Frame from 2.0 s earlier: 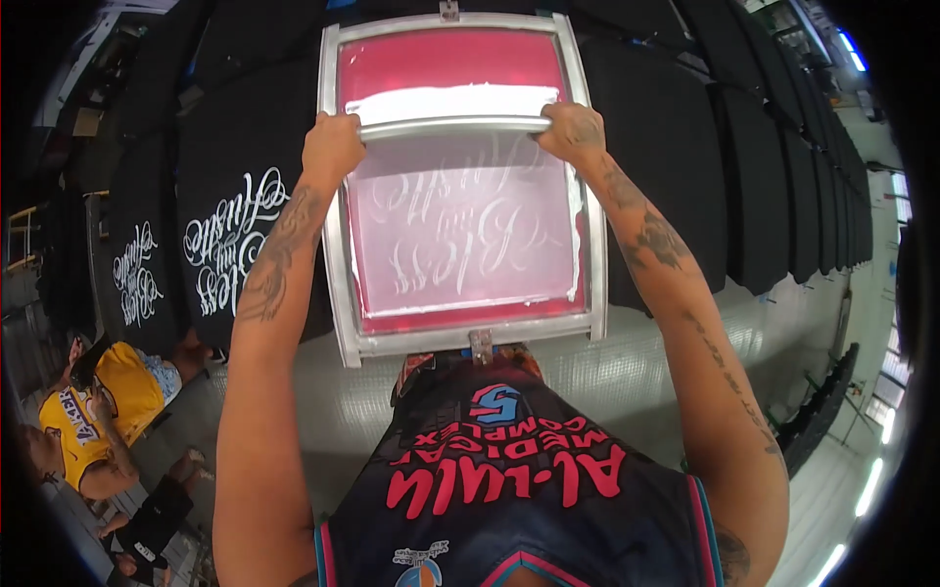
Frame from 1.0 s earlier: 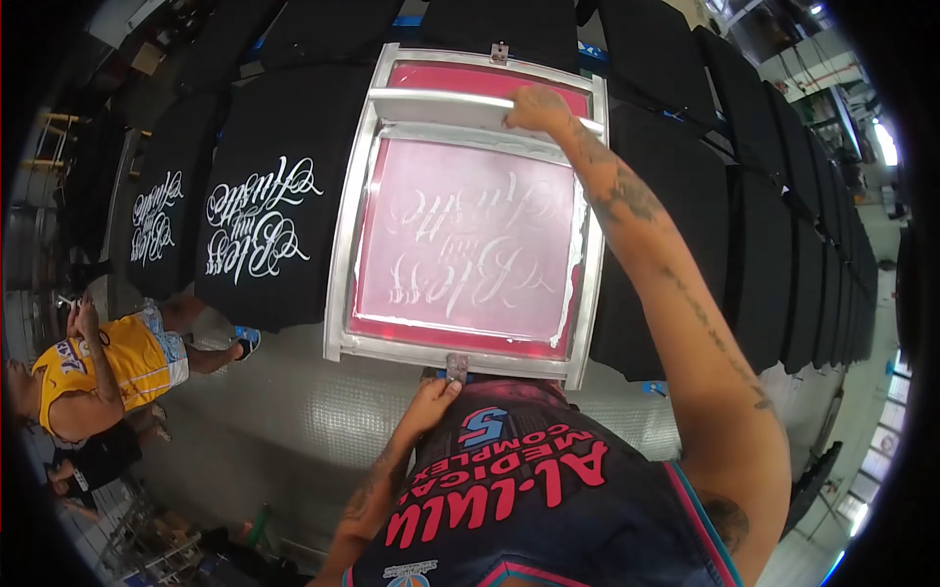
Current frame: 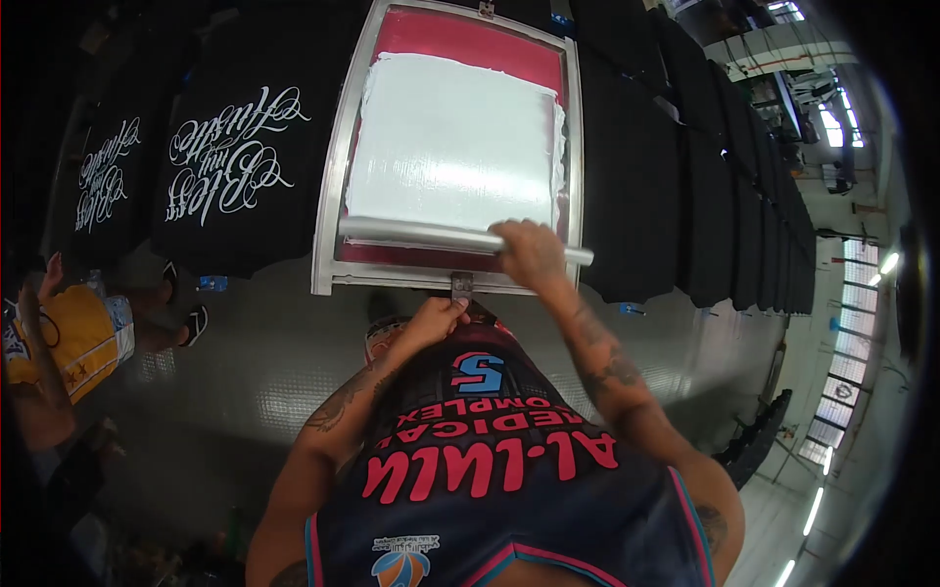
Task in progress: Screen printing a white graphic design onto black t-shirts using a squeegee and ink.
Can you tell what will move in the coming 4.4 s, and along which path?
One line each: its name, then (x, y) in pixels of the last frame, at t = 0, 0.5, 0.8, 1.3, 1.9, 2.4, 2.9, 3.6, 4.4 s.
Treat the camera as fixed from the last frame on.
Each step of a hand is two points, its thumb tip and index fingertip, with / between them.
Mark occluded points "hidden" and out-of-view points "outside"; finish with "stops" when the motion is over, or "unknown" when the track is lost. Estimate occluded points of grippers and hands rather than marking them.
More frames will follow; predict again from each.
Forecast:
aluminum squeegee with green blade: (464, 239) (472, 106) (467, 201) (452, 265) (474, 193) (464, 188) (490, 59) (477, 66) (469, 184)
left hand: (464, 298)/(461, 323) (390, 209)/(384, 195) (365, 212)/(379, 189) (355, 268)/(364, 243) (369, 176)/(370, 159) (363, 181)/(368, 173) (394, 53)/(393, 39) (444, 320)/(436, 328) (461, 304)/(453, 314)
right hand: (508, 244)/(495, 230) (502, 119)/(494, 110) (538, 222)/(537, 202) (538, 274)/(537, 261) (544, 211)/(555, 198) (542, 211)/(547, 204) (548, 83)/(549, 67) (498, 76)/(495, 63) (503, 191)/(492, 176)

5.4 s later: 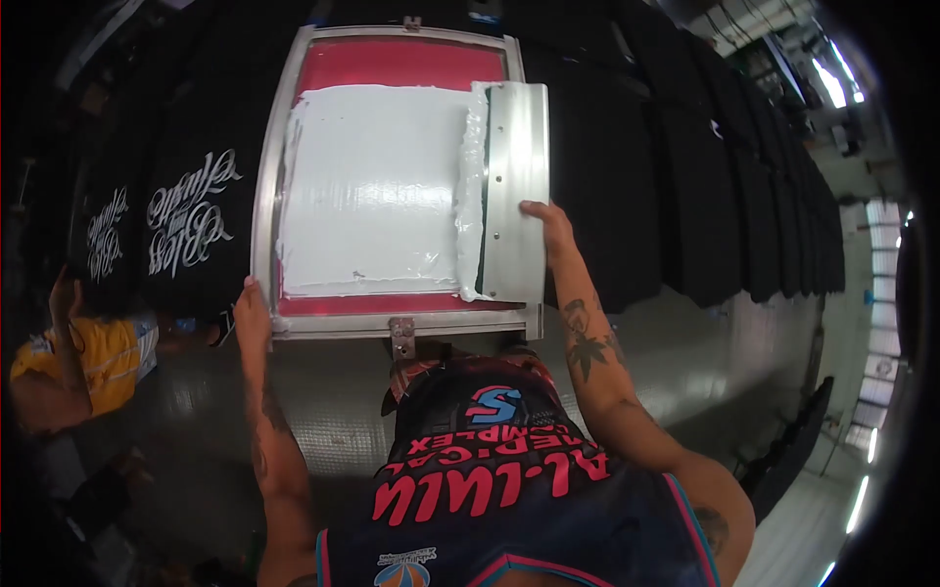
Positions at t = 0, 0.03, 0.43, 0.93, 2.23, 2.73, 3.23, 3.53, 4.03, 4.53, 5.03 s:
aluminum squeegee with green blade: (513, 192) (520, 191) (659, 215) (657, 201) (587, 152) (612, 291) (598, 236) (590, 129) (601, 270) (596, 187) (598, 214)
metal-framed pink printing screen: (401, 173) (406, 172) (570, 193) (580, 189) (588, 190) stops
left hand: (252, 277)/(262, 287) (261, 277)/(271, 287) (443, 269)/(437, 282) (458, 255)/(449, 277) (511, 200)/(500, 165) (528, 305)/(544, 278) (515, 239)/(523, 225) (513, 125)/(506, 117) (524, 274)/(529, 261) (521, 184)/(516, 174) (521, 209)/(522, 201)
right hand: (524, 206)/(523, 195) (538, 207)/(536, 195) (670, 229)/(659, 217) (668, 208)/(659, 202) (615, 158)/(608, 146) (671, 298)/(666, 281) (655, 255)/(655, 243) (637, 156)/(640, 146) (657, 281)/(657, 269) (652, 209)/(651, 196) (656, 229)/(655, 222)

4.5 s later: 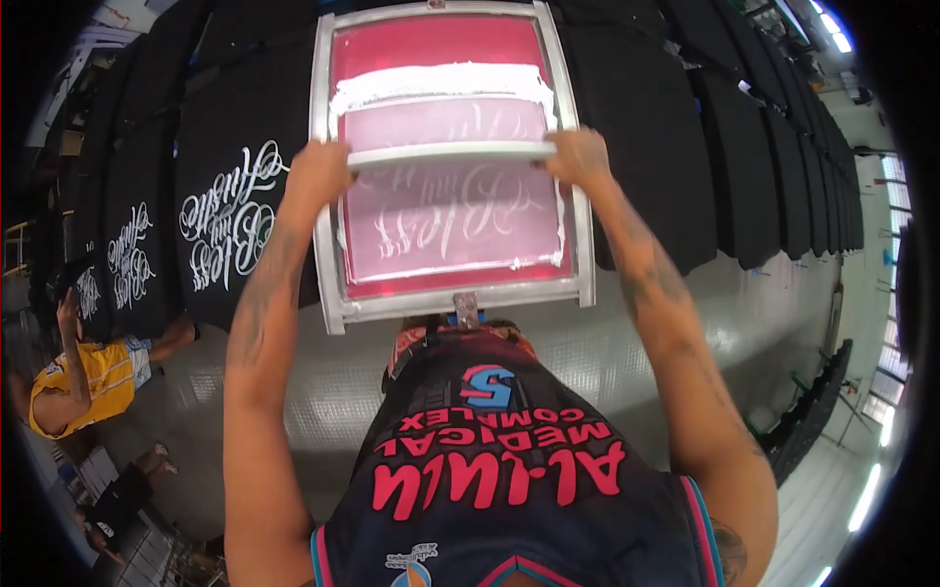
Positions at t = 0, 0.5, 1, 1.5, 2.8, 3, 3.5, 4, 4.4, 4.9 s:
aluminum squeegee with green blade: (451, 151) (454, 185) (450, 46) (443, 83) (464, 218) (457, 100) (448, 205) (458, 288) (446, 90) (458, 291)
left hand: (350, 172)/(347, 162) (352, 201)/(354, 191) (354, 72)/(348, 59) (437, 305)/(434, 319) (486, 314)/(480, 332) (462, 318)/(451, 337) (353, 235)/(355, 206) (359, 307)/(364, 285) (347, 110)/(344, 102) (356, 299)/(359, 288)
right hand: (548, 164)/(549, 146) (554, 191)/(553, 181) (537, 65)/(532, 46) (489, 85)/(483, 63) (496, 229)/(487, 205) (488, 106)/(474, 92) (518, 213)/(513, 190) (553, 288)/(551, 273) (525, 100)/(532, 89) (548, 283)/(550, 271)

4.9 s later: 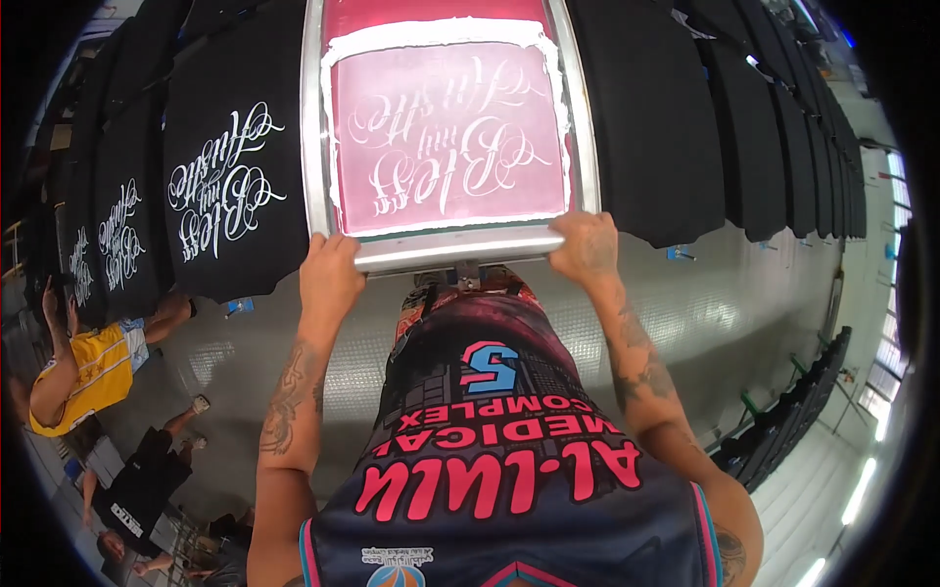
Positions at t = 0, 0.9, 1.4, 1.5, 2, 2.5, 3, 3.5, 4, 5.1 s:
aluminum squeegee with green blade: (458, 247) outside (433, 28) (433, 15) (436, 40) (456, 249) (577, 110) (662, 140) (714, 138) (662, 54)
metal-framed pink printing screen: (448, 112) (448, 112) (448, 112) (440, 105) (446, 113) (445, 108) (450, 106) (539, 105) (617, 119) (616, 124)
left hand: (350, 259)/(353, 246) (335, 29)/(329, 14) (439, 290)/(440, 308) (460, 292)/(462, 311) (474, 288)/(472, 301) (479, 281)/(472, 299) (302, 220)/(294, 226) (392, 210)/(393, 223) (521, 184)/(511, 205) (536, 154)/(512, 159)
right hand: (553, 238)/(555, 225) (519, 10)/outside (474, 27)/(465, 7) (472, 20)/(465, 4) (473, 40)/(460, 22) (508, 256)/(490, 240) (586, 124)/(587, 121) (678, 160)/(665, 142) (726, 154)/(712, 141) (678, 71)/(672, 55)

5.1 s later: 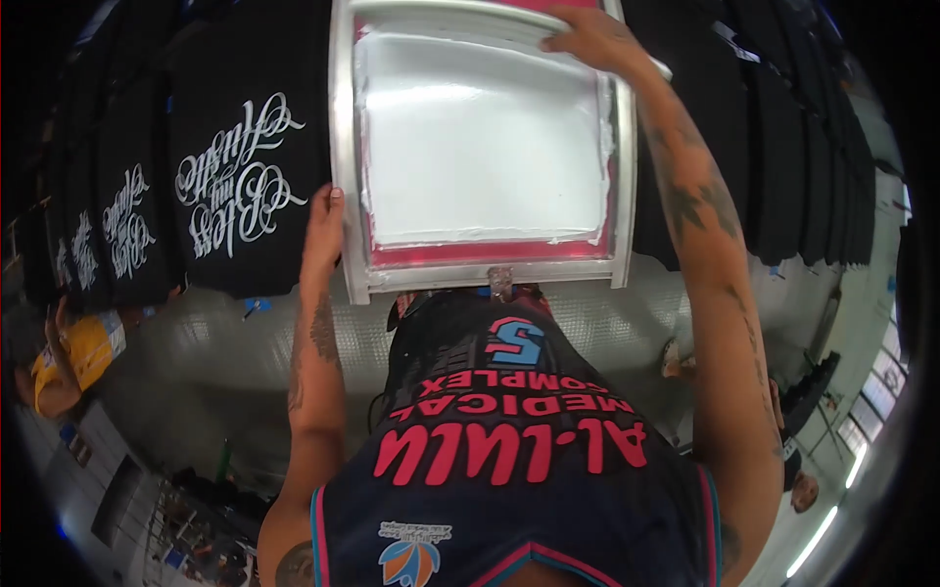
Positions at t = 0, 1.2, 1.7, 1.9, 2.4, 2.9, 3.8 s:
aluminum squeegee with green blade: (521, 26) (491, 163) (494, 220) (490, 250) (484, 90) (491, 265) outside
left hand: (334, 192)/(331, 190) (374, 185)/(378, 166) (377, 231)/(379, 218) (380, 257)/(386, 241) (377, 111)/(371, 95) (382, 281)/(387, 265) (383, 10)/outside
right hand: (545, 46)/(544, 25) (587, 181)/(588, 166) (592, 224)/(593, 205) (585, 249)/(585, 236) (576, 114)/(588, 92) (585, 264)/(585, 252) (582, 18)/outside

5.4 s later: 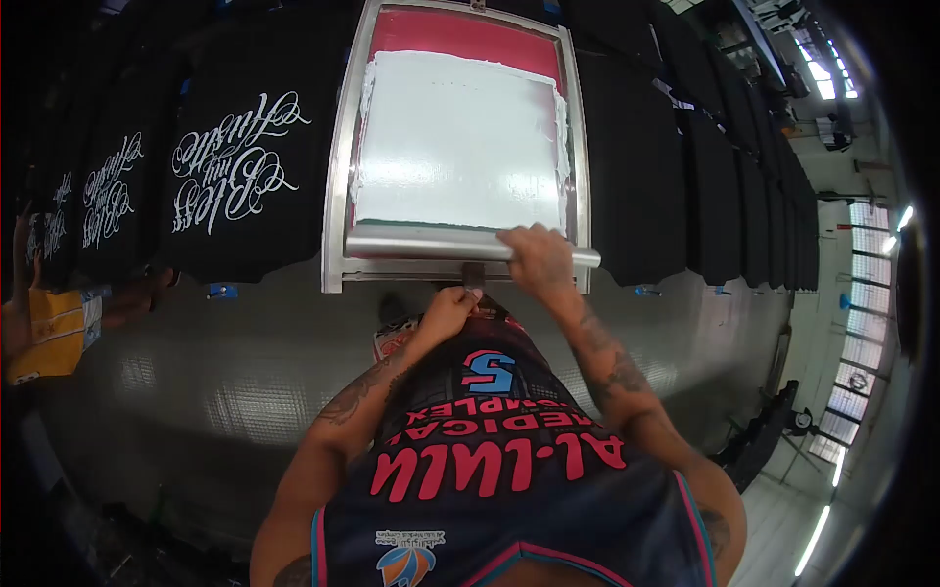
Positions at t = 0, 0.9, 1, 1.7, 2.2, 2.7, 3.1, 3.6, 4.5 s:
aluminum squeegee with green blade: (472, 244) (477, 212) (468, 257) (470, 103) (464, 259) (471, 159) (482, 41) (474, 69) (473, 232)
left hand: (480, 290)/(471, 308) (367, 220)/(382, 199) (359, 258)/(376, 237) (379, 93)/(379, 86) (363, 253)/(369, 243) (375, 151)/(376, 143) (393, 44)/(386, 29) (440, 303)/(434, 328) (473, 297)/(468, 304)
right hand: (519, 252)/(504, 237) (568, 231)/(566, 213) (560, 267)/(559, 251) (541, 124)/(549, 117) (548, 264)/(551, 251) (547, 175)/(552, 168) (547, 69)/(550, 56) (504, 76)/(507, 62) (517, 233)/(505, 219)

